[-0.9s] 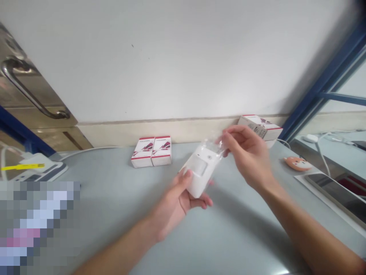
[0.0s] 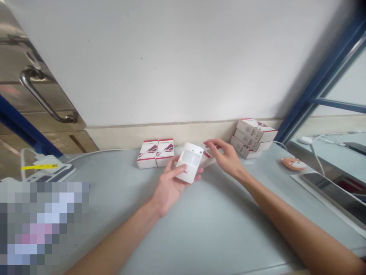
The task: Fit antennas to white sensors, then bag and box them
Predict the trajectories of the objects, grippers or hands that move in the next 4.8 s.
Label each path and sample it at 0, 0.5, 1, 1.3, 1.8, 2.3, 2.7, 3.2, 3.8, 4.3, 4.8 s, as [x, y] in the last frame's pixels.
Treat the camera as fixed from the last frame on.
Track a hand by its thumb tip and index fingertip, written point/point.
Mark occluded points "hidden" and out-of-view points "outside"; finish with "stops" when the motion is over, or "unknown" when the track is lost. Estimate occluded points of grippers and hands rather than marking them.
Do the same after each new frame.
white motion sensor with telescopic antenna: [189, 163] [202, 183] [209, 189] [204, 190] [203, 192] [201, 191] [201, 189] [188, 175] [170, 161] [190, 177] [191, 178]
clear plastic bag: [205, 150] [189, 149] [189, 149] [189, 149] [189, 149] [189, 149] [189, 149] [189, 149] [194, 147] [217, 140] [213, 147]
left hand: [188, 164]/[186, 153] [197, 172]/[202, 169] [201, 179]/[215, 185] [196, 180]/[211, 186] [196, 183]/[213, 190] [193, 182]/[210, 187] [193, 181]/[208, 184] [183, 167]/[198, 166] [163, 159]/[174, 152] [183, 170]/[197, 169] [186, 171]/[199, 171]
right hand: [208, 142]/[203, 145] [213, 141]/[211, 152] [290, 102]/[281, 109] [262, 112]/[257, 113] [254, 122]/[262, 108] [250, 125]/[260, 116] [242, 129]/[246, 124] [207, 157]/[202, 159] [206, 142]/[206, 141] [233, 135]/[231, 130] [226, 136]/[224, 134]

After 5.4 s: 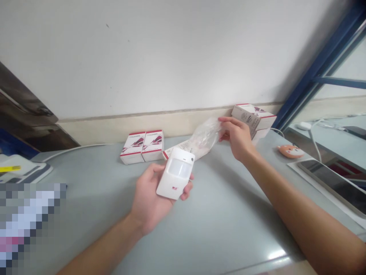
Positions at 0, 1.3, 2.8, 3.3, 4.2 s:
white motion sensor with telescopic antenna: [176, 174] [165, 167] [173, 168] [171, 165] [166, 166]
clear plastic bag: [205, 137] [178, 142] [173, 144] [177, 143] [180, 128]
left hand: [168, 165]/[184, 163] [159, 157]/[177, 154] [176, 162]/[175, 158] [174, 161]/[168, 147] [163, 152]/[169, 155]
right hand: [222, 125]/[219, 121] [185, 153]/[181, 146] [192, 144]/[187, 146] [187, 151]/[187, 151] [179, 163]/[181, 167]

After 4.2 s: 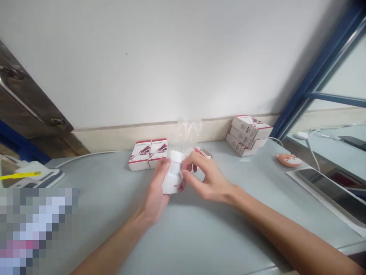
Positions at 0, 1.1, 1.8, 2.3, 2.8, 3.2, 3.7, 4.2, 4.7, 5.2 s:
white motion sensor with telescopic antenna: [174, 173] [199, 174] [198, 175] [199, 177] [199, 179] [196, 178] [176, 164] [172, 164] stops
clear plastic bag: [186, 137] [198, 158] [201, 172] [202, 175] [200, 174] [197, 174] [180, 165] [174, 164] stops
left hand: [171, 160]/[176, 163] [196, 177]/[195, 161] [198, 187]/[196, 170] [200, 189]/[195, 175] [202, 191]/[193, 174] [203, 191]/[196, 173] [173, 158]/[180, 153] [168, 157]/[174, 153] [167, 157]/[173, 153] [168, 156]/[171, 149]
right hand: [186, 171]/[188, 174] [205, 182]/[199, 173] [206, 191]/[200, 181] [207, 191]/[203, 182] unknown

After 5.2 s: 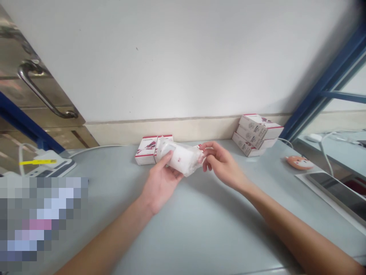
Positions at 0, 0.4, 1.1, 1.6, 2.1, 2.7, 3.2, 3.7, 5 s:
white motion sensor with telescopic antenna: [178, 157] [177, 156] [175, 155] [175, 158] [189, 150] [190, 159] [187, 164] [190, 152] [221, 136]
clear plastic bag: [181, 157] [180, 157] [178, 156] [178, 157] [187, 150] [188, 161] [187, 164] [187, 152] [224, 135]
left hand: [174, 151]/[177, 144] [175, 151]/[179, 146] [176, 150]/[179, 146] [179, 155]/[180, 145] [191, 168]/[168, 134] [188, 175]/[178, 155] [185, 158]/[185, 154] [169, 161]/[184, 154] [199, 169]/[197, 152]
right hand: [204, 159]/[201, 152] [193, 169]/[192, 157] [190, 168]/[193, 154] [192, 159]/[192, 155] [205, 153]/[208, 151] [205, 147]/[210, 156] [202, 150]/[206, 158] [203, 152]/[208, 152] [213, 146]/[217, 130]

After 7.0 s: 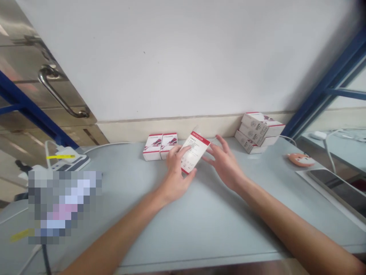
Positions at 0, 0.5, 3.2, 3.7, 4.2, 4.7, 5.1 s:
red and white detector box: [193, 152] [198, 161] [155, 139] [160, 138] [163, 137] stops
red and white detector box: [254, 122] [254, 122] [254, 122] [254, 122] [254, 122] [256, 122] [238, 136]
left hand: [193, 168]/[187, 147] [195, 168]/[190, 151] [148, 140]/[158, 138] [166, 151]/[157, 137] [163, 147]/[161, 143] [161, 147]/[159, 144] [173, 154]/[171, 144]
right hand: [210, 142]/[212, 134] [207, 149]/[204, 150] [156, 152]/[149, 143] [181, 154]/[181, 140] [206, 137]/[201, 125] [256, 130]/[264, 119] unknown

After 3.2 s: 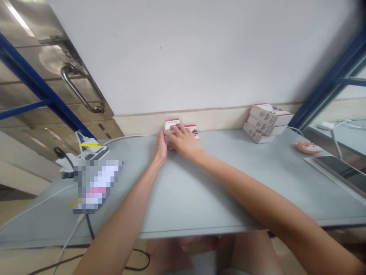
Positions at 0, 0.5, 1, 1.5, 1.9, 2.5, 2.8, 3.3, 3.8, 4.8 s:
red and white detector box: [263, 113] [263, 113] [263, 113] [265, 112] [247, 125] [212, 151] [211, 151] [218, 151] [217, 155] [206, 148]
left hand: [164, 130]/[171, 129] [179, 141]/[170, 129] [176, 137]/[173, 134] [174, 138]/[172, 135] [189, 141]/[188, 132] [208, 154]/[204, 135] [210, 159]/[203, 134] [215, 164]/[212, 136] [212, 166]/[224, 156] [208, 156]/[208, 157]
right hand: [171, 141]/[164, 133] [194, 143]/[193, 131] [217, 126]/[213, 115] [264, 120]/[272, 109] unknown

